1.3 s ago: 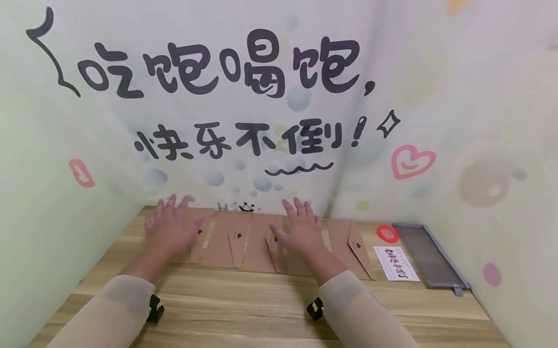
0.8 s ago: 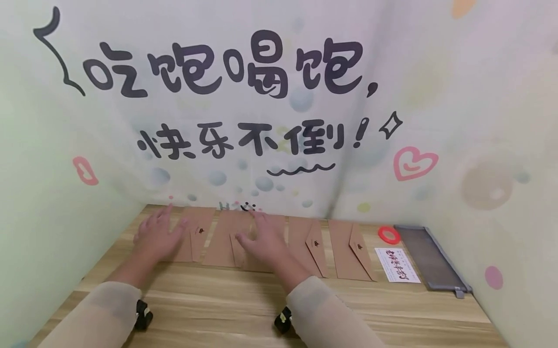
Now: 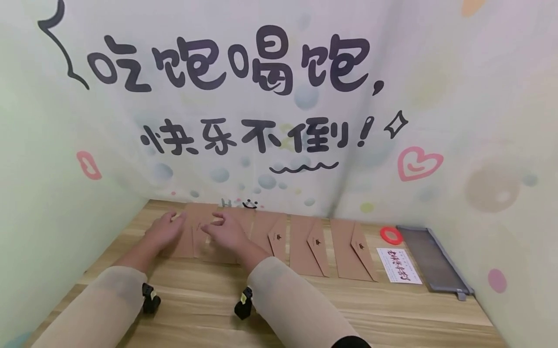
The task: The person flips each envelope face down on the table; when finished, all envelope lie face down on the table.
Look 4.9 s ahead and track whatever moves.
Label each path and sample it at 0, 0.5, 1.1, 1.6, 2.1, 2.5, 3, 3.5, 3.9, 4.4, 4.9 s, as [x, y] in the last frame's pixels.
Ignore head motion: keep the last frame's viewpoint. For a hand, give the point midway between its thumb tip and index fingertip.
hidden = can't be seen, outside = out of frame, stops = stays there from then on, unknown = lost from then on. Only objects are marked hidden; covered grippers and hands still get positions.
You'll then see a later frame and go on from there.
brown paper envelope: [191, 230] [193, 230] [193, 229] [196, 222] [200, 218] [197, 224] [193, 229] stops
left hand: [179, 211] [183, 214] [192, 220] [206, 220] [202, 212] [188, 209] [175, 222] [175, 220] [202, 214] [222, 222] [220, 223]
right hand: [206, 218] [204, 222] [205, 224] [195, 223] [193, 216] [197, 226] [200, 230] [203, 222] [228, 218] [249, 219] [251, 225]

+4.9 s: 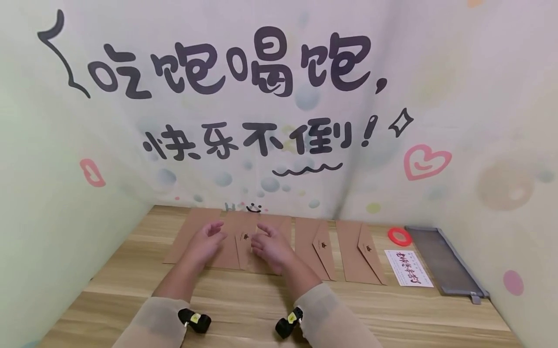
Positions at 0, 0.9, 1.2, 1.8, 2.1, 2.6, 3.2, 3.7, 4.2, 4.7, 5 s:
left hand: [224, 228] [234, 230] [240, 228] [236, 222] [226, 219] [215, 229] [221, 229] [242, 225] [270, 223] [267, 229] [267, 229]
right hand: [256, 229] [250, 228] [241, 229] [234, 231] [239, 234] [248, 232] [249, 229] [277, 219] [298, 225] [294, 231] [294, 232]

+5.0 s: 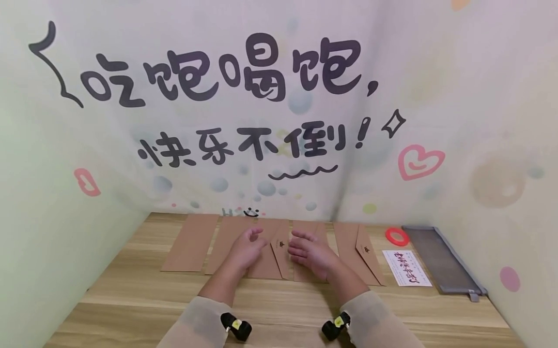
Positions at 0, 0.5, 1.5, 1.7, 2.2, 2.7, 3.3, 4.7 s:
left hand: [264, 234] [266, 236] [280, 231] [277, 229] [267, 227] [258, 236] [263, 237] [299, 241]
right hand: [292, 235] [294, 233] [279, 234] [276, 237] [285, 240] [289, 240] [288, 240] [335, 246]

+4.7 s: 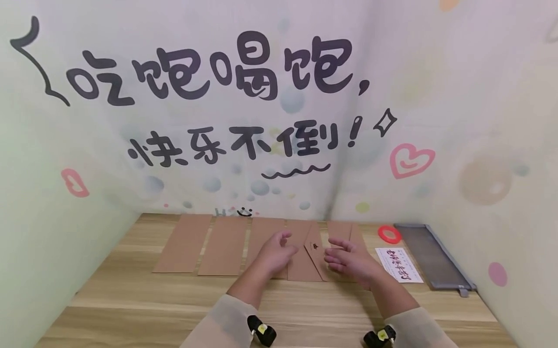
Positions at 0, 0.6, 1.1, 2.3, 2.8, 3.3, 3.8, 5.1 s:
brown paper envelope: [304, 249] [304, 249] [304, 251] [312, 245] [313, 245] [315, 246] [312, 244] [308, 249]
left hand: [293, 239] [291, 239] [297, 243] [323, 249] [322, 244] [313, 243] [301, 245] [329, 247]
right hand: [329, 244] [327, 246] [328, 245] [321, 239] [317, 241] [318, 246] [327, 244] [357, 239]

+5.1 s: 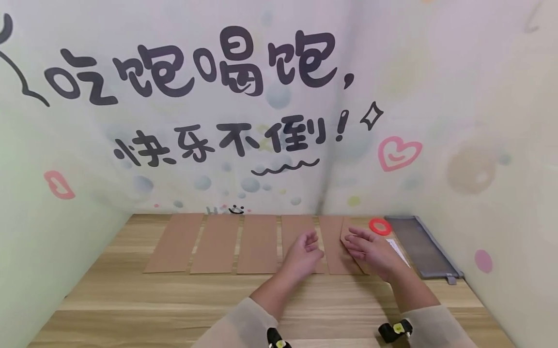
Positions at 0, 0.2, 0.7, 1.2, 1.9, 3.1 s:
left hand: [320, 241] [335, 244] [336, 241] [346, 245] [360, 238] [332, 245]
right hand: [348, 232] [357, 234] [363, 239] [365, 233] [353, 229] [358, 236]

